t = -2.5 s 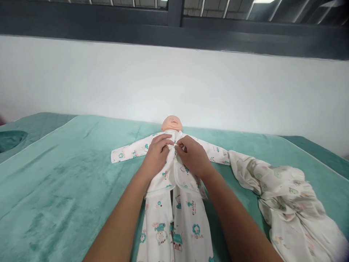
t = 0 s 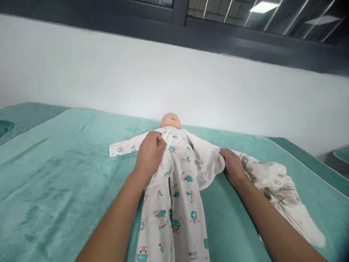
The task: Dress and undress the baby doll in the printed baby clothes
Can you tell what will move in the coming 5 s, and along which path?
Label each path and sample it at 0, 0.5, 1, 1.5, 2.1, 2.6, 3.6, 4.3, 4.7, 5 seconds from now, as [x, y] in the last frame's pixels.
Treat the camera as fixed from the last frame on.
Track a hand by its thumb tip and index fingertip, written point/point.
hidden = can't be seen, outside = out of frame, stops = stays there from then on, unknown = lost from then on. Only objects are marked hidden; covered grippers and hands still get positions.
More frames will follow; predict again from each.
baby doll: [172, 138] [172, 138] [169, 142] [169, 144] [175, 142] [178, 141] [175, 141] [167, 140] [167, 139] [165, 134]
white baby shirt with teal print: [196, 156] [195, 155] [149, 153] [142, 158] [145, 162] [147, 162] [206, 166] [201, 166] [201, 166] [201, 163]
left hand: [160, 140]/[161, 144] [125, 140]/[126, 137] [147, 135]/[147, 136] [140, 133]/[141, 133] [133, 140]/[135, 137] [137, 146]/[137, 134] [201, 148]/[196, 144] [189, 148]/[189, 139] [188, 150]/[191, 147] [188, 142]/[191, 138]
right hand: [221, 153]/[219, 155] [231, 154]/[233, 149] [158, 136]/[155, 134] [148, 144]/[145, 140] [159, 137]/[150, 134] [163, 133]/[153, 129] [202, 149]/[196, 140] [205, 150]/[200, 139] [201, 147]/[197, 140] [211, 147]/[206, 141]

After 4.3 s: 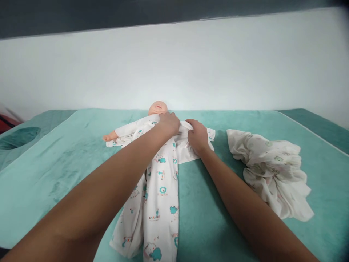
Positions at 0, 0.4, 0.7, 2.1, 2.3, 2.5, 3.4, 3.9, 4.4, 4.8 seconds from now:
baby doll: [155, 127] [156, 126] [152, 121] [154, 134] stops
white baby shirt with teal print: [185, 147] [185, 147] [185, 144] [183, 141] [180, 142] stops
white baby pants with teal print: [155, 196] [155, 196] [155, 196] [155, 196] [149, 191] [153, 193] [155, 205] [158, 193] [159, 206] [161, 204]
left hand: [174, 132]/[176, 124] [175, 134]/[179, 131] [172, 125]/[176, 122] [141, 127]/[142, 124] [132, 138]/[134, 136] [133, 143]/[133, 140] [128, 175]/[127, 162] [131, 161]/[128, 163] [130, 218]/[129, 199] [126, 202]/[116, 205]
right hand: [191, 131]/[186, 121] [187, 129]/[184, 123] [196, 128]/[191, 122] [195, 126]/[194, 120] [167, 137]/[167, 129] [163, 138]/[167, 135] [163, 173]/[163, 166] [170, 155]/[172, 158] [160, 221]/[156, 193] [167, 202]/[174, 205]

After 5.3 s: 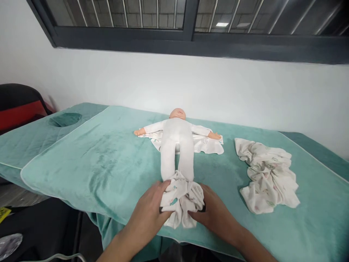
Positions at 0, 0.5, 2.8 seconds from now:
baby doll: [177, 135] [177, 135] [132, 119]
white baby pants with teal print: [182, 199] hidden [156, 167]

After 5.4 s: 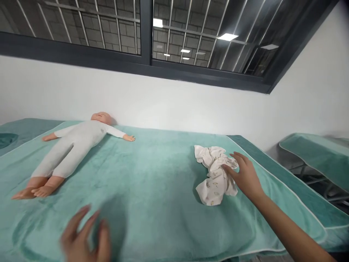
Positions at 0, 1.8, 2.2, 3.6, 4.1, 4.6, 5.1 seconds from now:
cream baby shirt with green print: [219, 169] [236, 143] [225, 144] [107, 212] [127, 210] [133, 209] [134, 206]
cream printed baby pants: [213, 188] hidden [222, 186] stops
right hand: [224, 164]/[228, 155] [240, 132]/[240, 138] [235, 128]/[212, 136] [160, 205]/[148, 187] [137, 191]/[146, 196] [158, 176]/[152, 186] [157, 189]/[150, 205]

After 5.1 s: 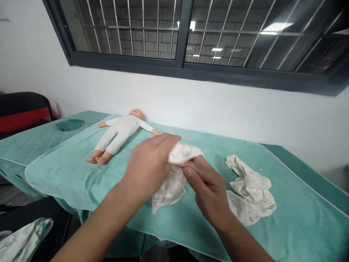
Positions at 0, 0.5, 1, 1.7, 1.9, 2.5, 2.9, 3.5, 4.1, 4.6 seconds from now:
cream baby shirt with green print: [173, 175] [166, 173] [179, 187] [178, 167] [176, 168] [173, 158] [172, 159] [173, 153] stops
left hand: [166, 153]/[182, 141] [155, 141]/[175, 139] [145, 139]/[159, 133] [130, 146]/[141, 135] [132, 139]/[139, 131] [158, 131]/[155, 133] [167, 140]/[168, 140] [167, 139]/[166, 131] [167, 139]/[166, 132] [168, 149]/[167, 143]
right hand: [192, 166]/[185, 177] [184, 176]/[193, 178] [210, 159]/[218, 161] [216, 155]/[210, 158] [212, 149]/[211, 155] [193, 140]/[196, 143] [175, 144]/[177, 140] [181, 142]/[186, 134] [181, 142]/[185, 137] [170, 155]/[174, 147]

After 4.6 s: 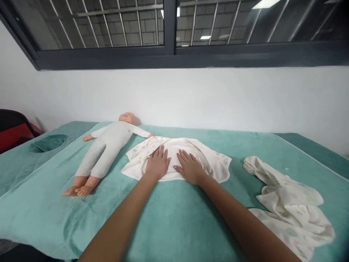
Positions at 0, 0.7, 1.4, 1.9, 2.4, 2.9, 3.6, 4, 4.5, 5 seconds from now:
baby doll: [115, 137] [115, 137] [115, 137] [113, 135] [103, 120] [178, 146] [177, 153] [171, 148] [176, 150] [175, 150]
cream baby shirt with green print: [176, 159] [178, 162] [178, 162] [178, 162] [178, 162] [178, 162] [154, 167] [164, 163] [156, 161] [157, 163]
left hand: [170, 159]/[168, 151] [166, 172]/[169, 164] [102, 152]/[106, 147] [101, 136]/[109, 141] [92, 127]/[104, 127] [167, 155]/[171, 149] [160, 153]/[164, 154] [151, 150]/[154, 144] [138, 138]/[138, 140] [152, 145]/[154, 142]
right hand: [174, 167]/[176, 154] [206, 182]/[201, 181] [165, 158]/[164, 158] unknown

